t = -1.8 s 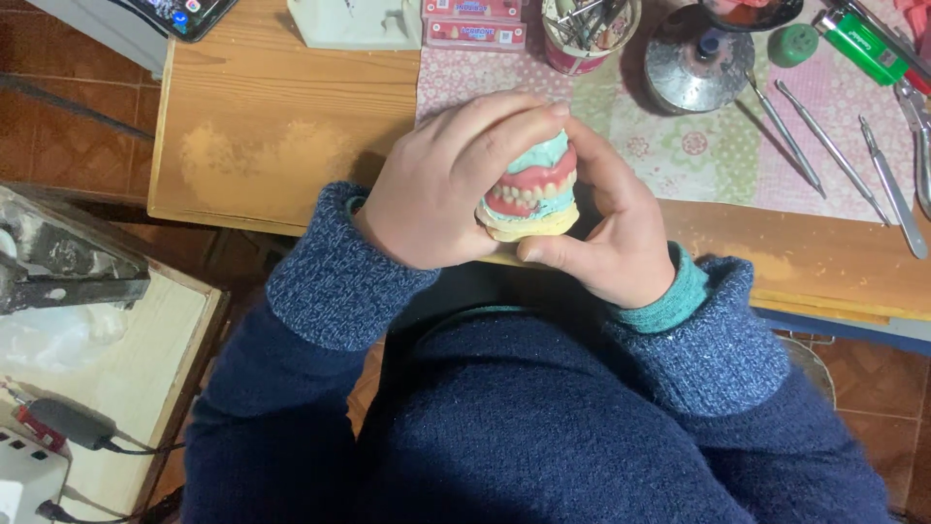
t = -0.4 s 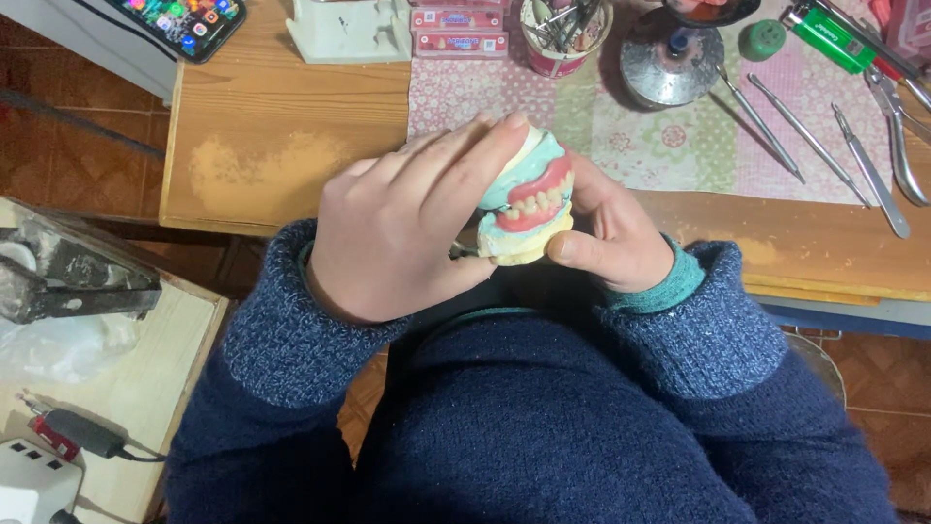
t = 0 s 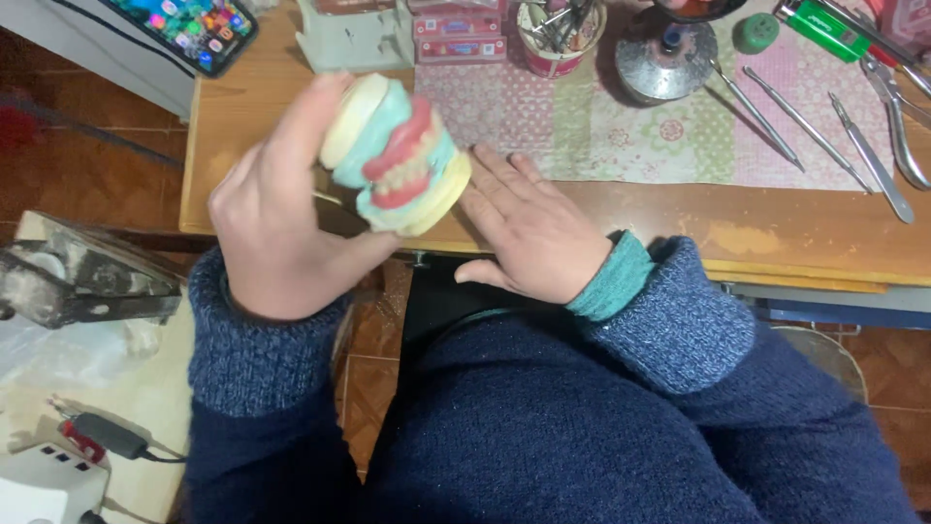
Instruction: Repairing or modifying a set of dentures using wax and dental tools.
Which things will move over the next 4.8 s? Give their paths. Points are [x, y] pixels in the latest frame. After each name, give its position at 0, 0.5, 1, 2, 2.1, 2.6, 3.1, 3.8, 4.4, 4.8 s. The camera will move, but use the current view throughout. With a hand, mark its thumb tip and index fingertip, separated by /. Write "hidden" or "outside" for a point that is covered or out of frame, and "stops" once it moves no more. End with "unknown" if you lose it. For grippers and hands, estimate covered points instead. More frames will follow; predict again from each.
dentures on plaster casts in a brass articulator: [396, 157] [387, 215] [459, 242] [463, 309] [476, 298] [513, 188] [535, 176] stops
double-ended metal wax spatula: [759, 118] [759, 118] [759, 118] [747, 127] [759, 138] [791, 136] [743, 93] [796, 168] [767, 140] [773, 138]
left hand: [414, 207]/[336, 92] [433, 213]/[319, 125] [464, 234]/[437, 150] [470, 286]/[452, 222] [490, 277]/[478, 209] [498, 242]/[471, 128] [530, 253]/[500, 119] [535, 249]/[485, 124] stops
right hand: [457, 281]/[457, 171] [628, 262]/[711, 186] [806, 271]/[827, 256] [786, 190]/[793, 189] [795, 186]/[805, 193] [768, 181]/[773, 146] [712, 106]/[733, 87] [831, 182]/[813, 157] [819, 116]/[752, 137] [803, 120]/[754, 131]

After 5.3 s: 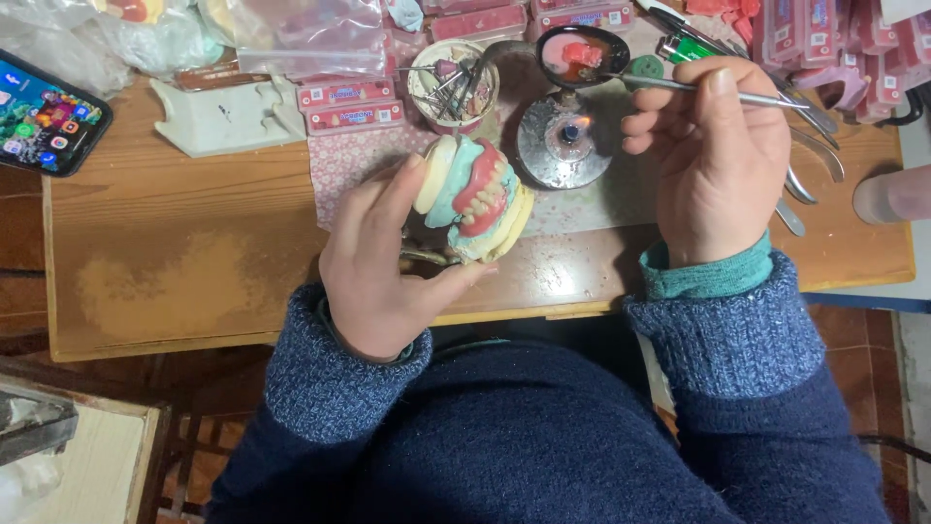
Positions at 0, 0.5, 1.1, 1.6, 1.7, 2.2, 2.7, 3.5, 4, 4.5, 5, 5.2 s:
double-ended metal wax spatula: [704, 90] [692, 123] [644, 214] [637, 230] [636, 232] [618, 263] [598, 280] [604, 286] [674, 153] [677, 152] [675, 157] [675, 183]
left hand: [486, 271]/[415, 159] [485, 269]/[415, 160] [483, 272]/[413, 167] [490, 279]/[412, 169] [490, 279]/[412, 170] [492, 283]/[411, 170] [492, 283]/[413, 171] [495, 287]/[410, 174] [486, 280]/[409, 168] [487, 282]/[411, 172] [489, 282]/[414, 176] [488, 284]/[417, 180]
right hand: [730, 74]/[691, 87] [732, 104]/[693, 118] [691, 202]/[647, 208] [664, 235]/[640, 223] [661, 239]/[639, 223] [630, 278]/[625, 246] [590, 295]/[597, 261] [591, 302]/[597, 268] [685, 136]/[657, 150] [689, 136]/[661, 145] [687, 138]/[659, 151] [685, 161]/[657, 172]

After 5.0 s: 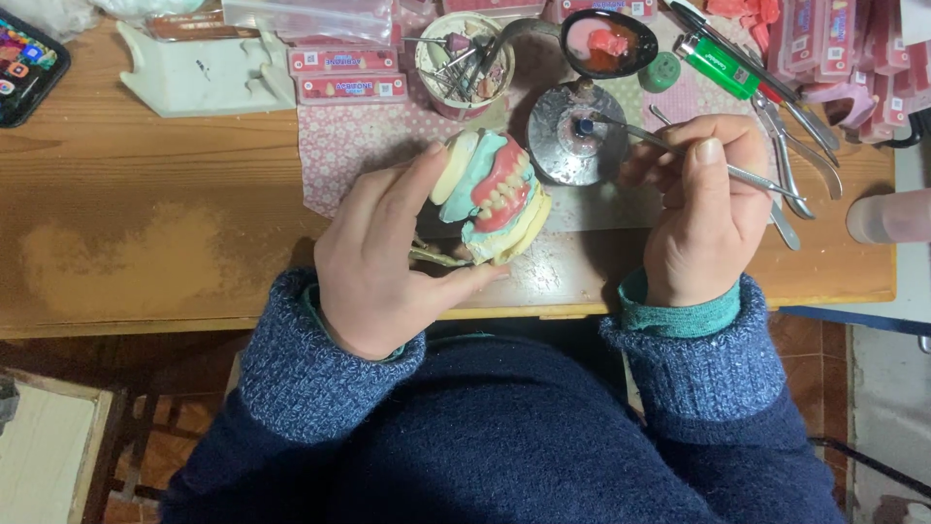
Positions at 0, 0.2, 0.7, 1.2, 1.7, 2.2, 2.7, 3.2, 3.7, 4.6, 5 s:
double-ended metal wax spatula: [695, 157] [696, 183] [633, 284] [622, 293] [613, 299] [610, 300] [615, 303] [617, 298] [630, 299] [625, 301] [615, 316]
left hand: [495, 270]/[430, 150] [494, 272]/[433, 154] [496, 282]/[440, 158] [489, 274]/[441, 157] [489, 275]/[447, 155] [492, 274]/[449, 157] [494, 277]/[445, 157] [496, 279]/[440, 161] stops
right hand: [711, 139]/[679, 149] [712, 162]/[678, 170] [617, 270]/[619, 250] [594, 284]/[603, 265] [589, 290]/[592, 274] [587, 295]/[593, 276] [589, 297]/[589, 279] [592, 294]/[592, 275] [601, 300]/[605, 274] [605, 309]/[612, 278] [595, 317]/[597, 292]

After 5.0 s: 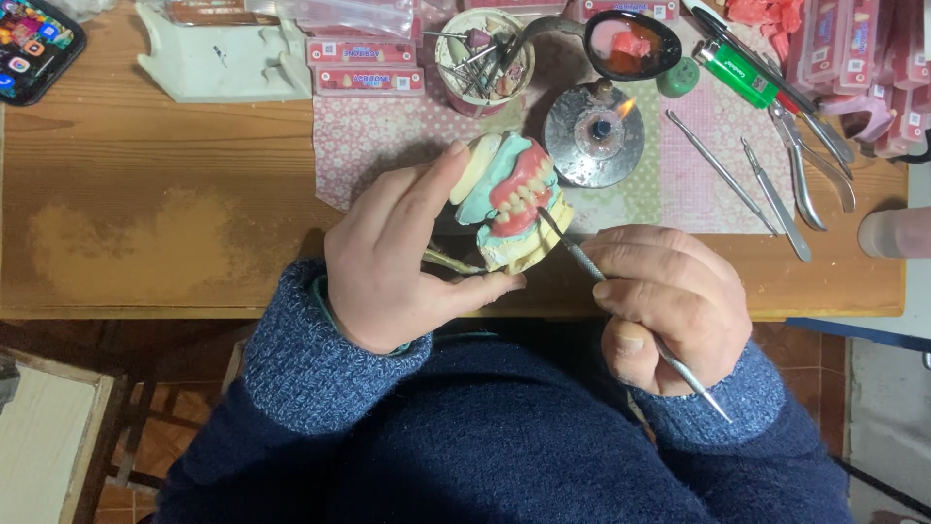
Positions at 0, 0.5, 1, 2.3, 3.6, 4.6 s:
double-ended metal wax spatula: [634, 314] [662, 303] [816, 124] [703, 172] stops
thin metal wax carver: [722, 172] [722, 172] [722, 172] [724, 152] [714, 242] [712, 248]
right hand: [611, 315]/[613, 289] [635, 310]/[638, 280] [792, 108]/[771, 103] [755, 194]/[758, 161] [604, 220]/[645, 221] [605, 218]/[648, 222]

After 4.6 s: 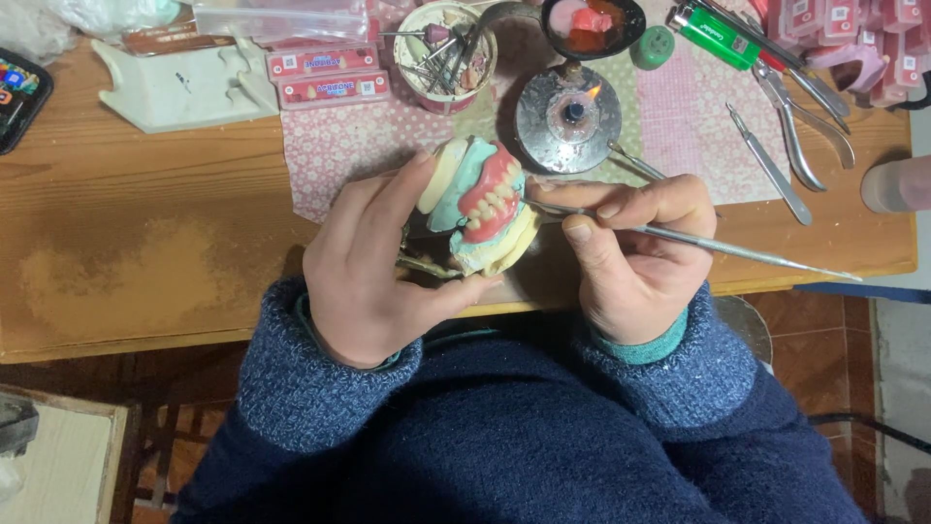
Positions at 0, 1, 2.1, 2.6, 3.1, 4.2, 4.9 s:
dentures on plaster casts in a brass articulator: [477, 204] [480, 204] [481, 208] [481, 209] [494, 224] [514, 279] [423, 262]
thin metal wax carver: [691, 240] [682, 245] outside [829, 16] [694, 133] [710, 166] [710, 166]
left hand: [491, 277]/[421, 158] [494, 278]/[422, 156] [484, 270]/[429, 162] [484, 272]/[426, 161] [482, 283]/[437, 184] [444, 322]/[449, 225] [403, 235]/[375, 152]
right hand: [580, 220]/[623, 220] [582, 216]/[626, 217] [715, 15]/[721, 33] [774, 35]/[771, 29] [718, 160]/[731, 145] [537, 362]/[532, 225] [539, 380]/[525, 242]

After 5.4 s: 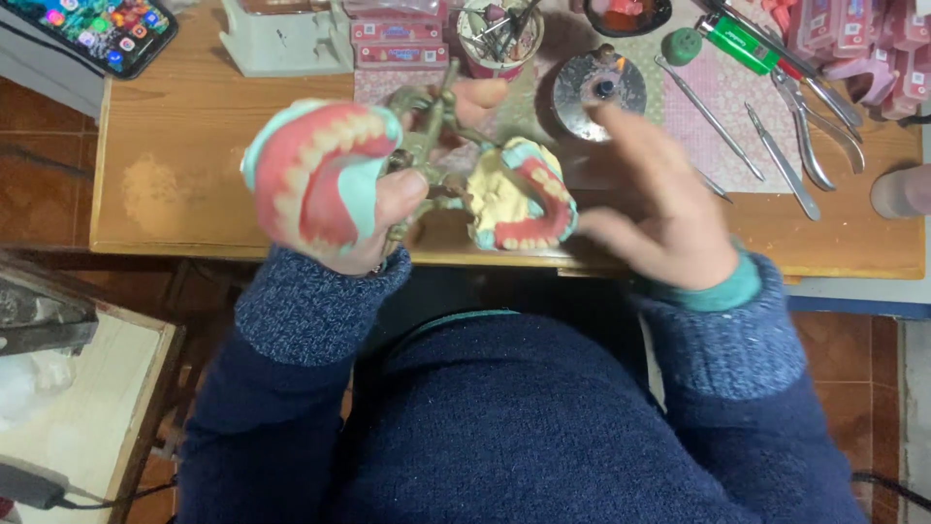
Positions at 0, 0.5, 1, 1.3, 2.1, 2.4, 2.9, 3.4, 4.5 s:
dentures on plaster casts in a brass articulator: [415, 178] [459, 155] [447, 101] [452, 105] [459, 104] [461, 104] [451, 100] [443, 119] [441, 81]
double-ended metal wax spatula: [714, 186] [697, 152] [756, 111] [723, 110] [753, 51] [754, 52] [729, 91] [724, 92] [668, 162]
left hand: [425, 191]/[420, 132] [480, 109]/[481, 54] [458, 40]/[470, 22] [464, 48]/[477, 33] [478, 52]/[487, 19] [484, 56]/[495, 14] [478, 52]/[489, 8] [442, 45]/[463, 4] [450, 65]/[465, 25]
right hand: [578, 223]/[602, 119] [710, 170]/[717, 184] [731, 107]/[709, 91] [744, 97]/[695, 87] [777, 43]/[743, 48] [789, 47]/[748, 60] [769, 73]/[730, 91] [761, 85]/[726, 96] [684, 155]/[669, 161]

